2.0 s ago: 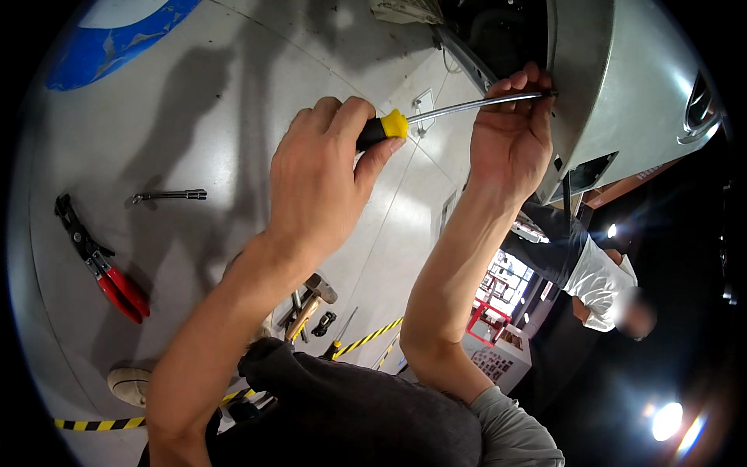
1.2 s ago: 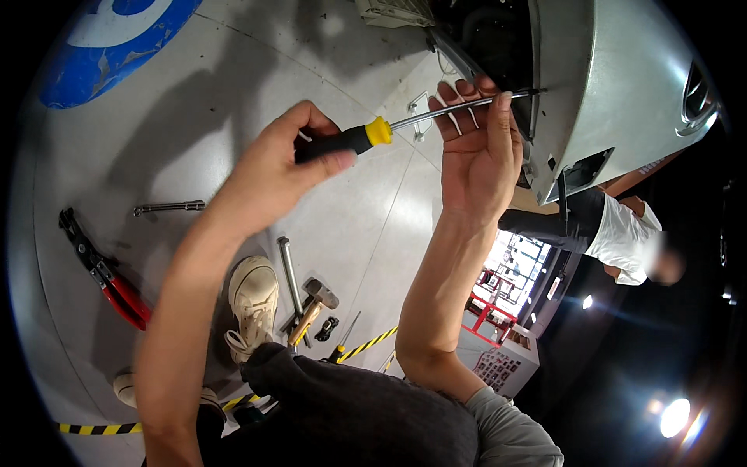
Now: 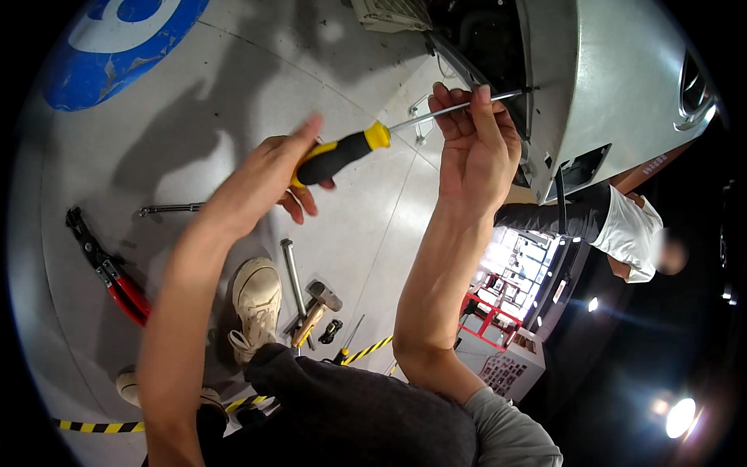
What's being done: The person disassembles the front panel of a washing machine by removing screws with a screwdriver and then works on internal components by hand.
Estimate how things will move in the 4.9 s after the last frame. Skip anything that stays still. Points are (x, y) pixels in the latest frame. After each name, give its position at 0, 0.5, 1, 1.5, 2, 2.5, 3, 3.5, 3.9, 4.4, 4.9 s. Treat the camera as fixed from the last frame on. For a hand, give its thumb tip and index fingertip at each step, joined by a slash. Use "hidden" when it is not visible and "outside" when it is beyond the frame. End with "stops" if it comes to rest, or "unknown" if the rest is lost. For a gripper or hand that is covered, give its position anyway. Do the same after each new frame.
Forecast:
yellow and black screwdriver: (381, 134) (380, 144) (374, 144) (373, 161) (362, 138) (376, 150) (375, 198) (378, 202) (372, 193) (367, 178) (378, 203)
small metal screw: (536, 89) (533, 97) (527, 98) (526, 109) (526, 126) (538, 143) (533, 147) (534, 143) (530, 137) (525, 136) (523, 136)
left hand: (339, 148)/(323, 155) (339, 147)/(328, 164) (342, 158)/(327, 167) (337, 143)/(342, 199) (341, 161)/(321, 136) (364, 176)/(348, 156) (365, 208)/(348, 216) (358, 218)/(343, 221) (362, 218)/(360, 213) (366, 204)/(351, 199) (383, 226)/(360, 211)
right hand: (486, 94)/(478, 100) (500, 95)/(483, 87) (489, 100)/(465, 95) (480, 119)/(455, 109) (484, 119)/(476, 129) (492, 140)/(485, 139) (497, 164)/(489, 154) (484, 149)/(467, 155) (490, 145)/(466, 137) (484, 137)/(464, 134) (472, 148)/(464, 154)

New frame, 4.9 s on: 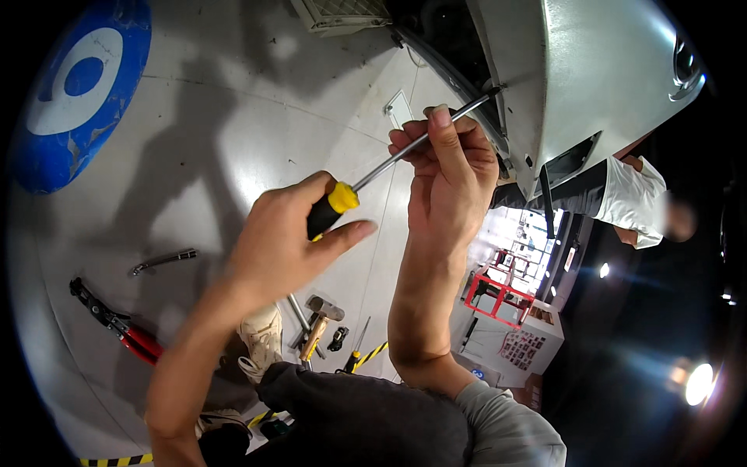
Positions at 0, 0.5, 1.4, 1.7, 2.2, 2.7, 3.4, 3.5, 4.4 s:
yellow and black screwdriver: (345, 196) (343, 189) (330, 171) (343, 186) (340, 189) (339, 181) (344, 181) (361, 155) (254, 110)
left hand: (358, 222)/(330, 209) (335, 207)/(315, 194) (332, 196)/(299, 177) (338, 161)/(338, 200) (341, 176)/(333, 189) (362, 180)/(339, 188) (379, 171)/(355, 186) (381, 164)/(359, 181) (277, 95)/(260, 130)
right hand: (444, 112)/(436, 121) (442, 125)/(424, 114) (428, 119)/(411, 119) (451, 115)/(428, 105) (455, 103)/(446, 98) (467, 89)/(445, 91) (509, 88)/(481, 64) (508, 85)/(486, 64) (480, 28)/(464, 14)

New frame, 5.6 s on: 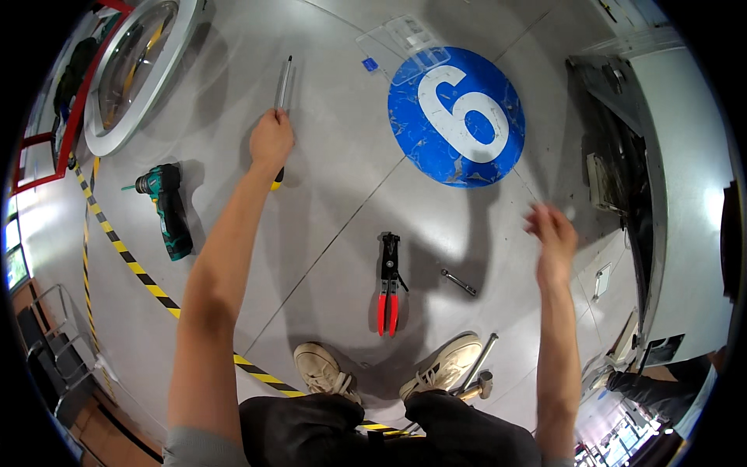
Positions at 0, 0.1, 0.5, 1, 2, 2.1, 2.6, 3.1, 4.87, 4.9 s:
yellow and black screwdriver: (280, 117) (284, 116) (284, 118) (279, 117) (270, 142) (275, 139) (279, 174) (284, 159) (277, 160) (277, 157)
left hand: (283, 110)/(286, 124) (283, 110)/(283, 122) (284, 113)/(280, 119) (281, 108)/(278, 115) (277, 124)/(272, 139) (277, 124)/(273, 139) (292, 142)/(288, 156) stops
right hand: (542, 211)/(536, 207) (473, 160)/(472, 163) (405, 93)/(408, 97) (566, 343)/(570, 326) (690, 362)/(689, 362) (687, 369)/(687, 367) (648, 393)/(651, 390) (614, 398)/(629, 395) (470, 419)/(477, 415) (468, 418)/(475, 414)

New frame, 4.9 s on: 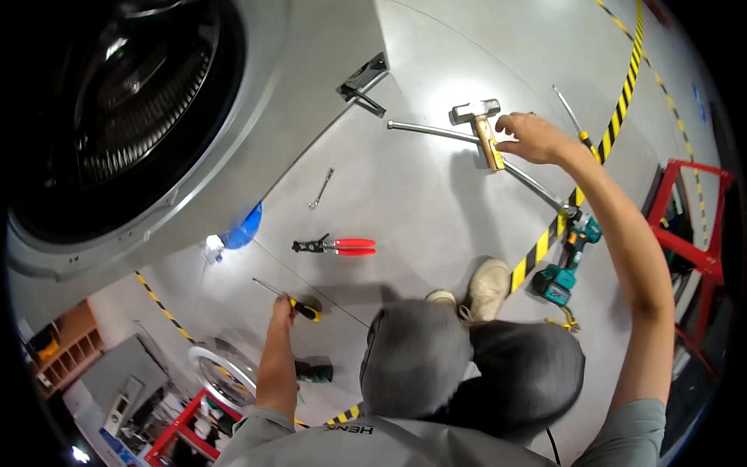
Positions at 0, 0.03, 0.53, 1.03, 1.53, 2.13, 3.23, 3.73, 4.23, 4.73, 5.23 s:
yellow and black screwdriver: (291, 301) (288, 301) (281, 274) (313, 208) (314, 208) (312, 208) (312, 208) (316, 208) (324, 201) (325, 200) (314, 207)
left hand: (284, 291)/(291, 298) (282, 291)/(290, 297) (278, 259)/(280, 269) (319, 200)/(314, 214) (320, 202)/(316, 217) (319, 204)/(316, 219) (318, 204)/(315, 218) (322, 203)/(319, 217) (325, 201)/(321, 211) (330, 197)/(325, 209) (320, 202)/(316, 216)
right hand: (503, 145)/(506, 130) (506, 145)/(509, 131) (467, 152)/(467, 150) (368, 94)/(360, 84) (342, 80)/(336, 80) (345, 78)/(340, 77) (357, 70)/(341, 67) (350, 81)/(349, 84) (349, 67)/(350, 68) (367, 75)/(359, 76) (351, 79)/(352, 81)

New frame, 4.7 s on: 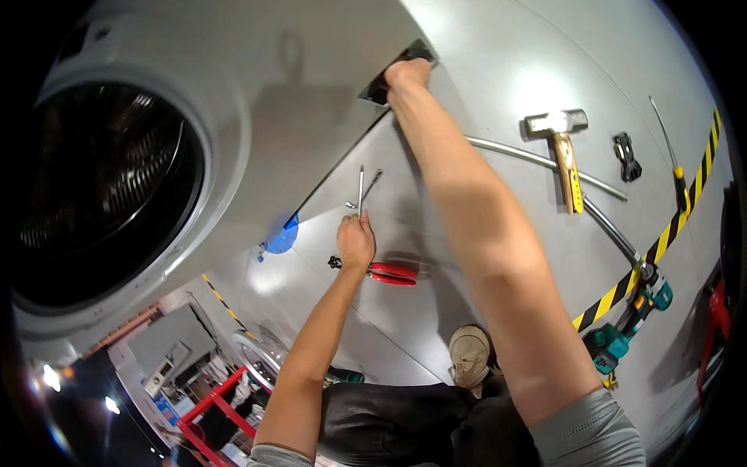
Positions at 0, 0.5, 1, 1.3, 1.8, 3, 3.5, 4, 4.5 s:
right hand: (400, 66)/(392, 67) (376, 75)/(379, 77) (376, 75)/(376, 72) (380, 73)/(377, 66) (368, 73)/(357, 58) (377, 66)/(366, 67) (371, 74)/(373, 75) (377, 71)/(373, 72) (381, 78)/(375, 71)

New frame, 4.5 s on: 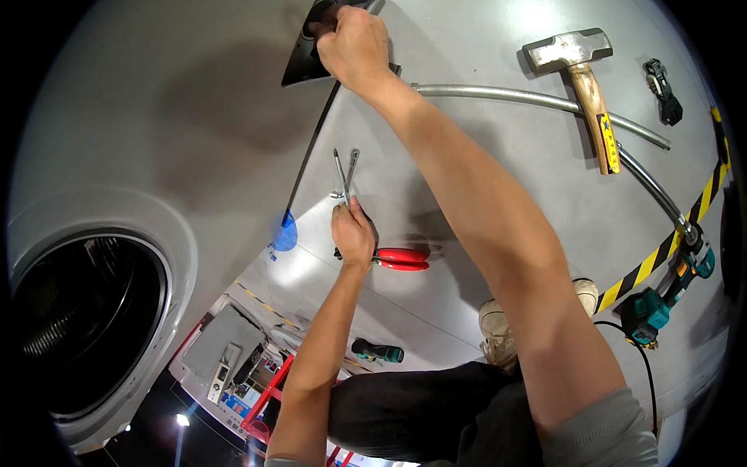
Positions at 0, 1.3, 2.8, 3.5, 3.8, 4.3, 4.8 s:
yellow and black screwdriver: (349, 204) (347, 204) (368, 306) (389, 297) stops
left hand: (353, 199)/(355, 212) (351, 198)/(354, 211) (368, 293)/(377, 297) (270, 247)/(270, 246) (279, 231)/(277, 228) (269, 235)/(264, 235) (313, 239)/(309, 232)
right hand: (329, 32)/(319, 27) (324, 27)/(320, 27) outside outside outside (355, 12)/(350, 4) (352, 16)/(351, 10)

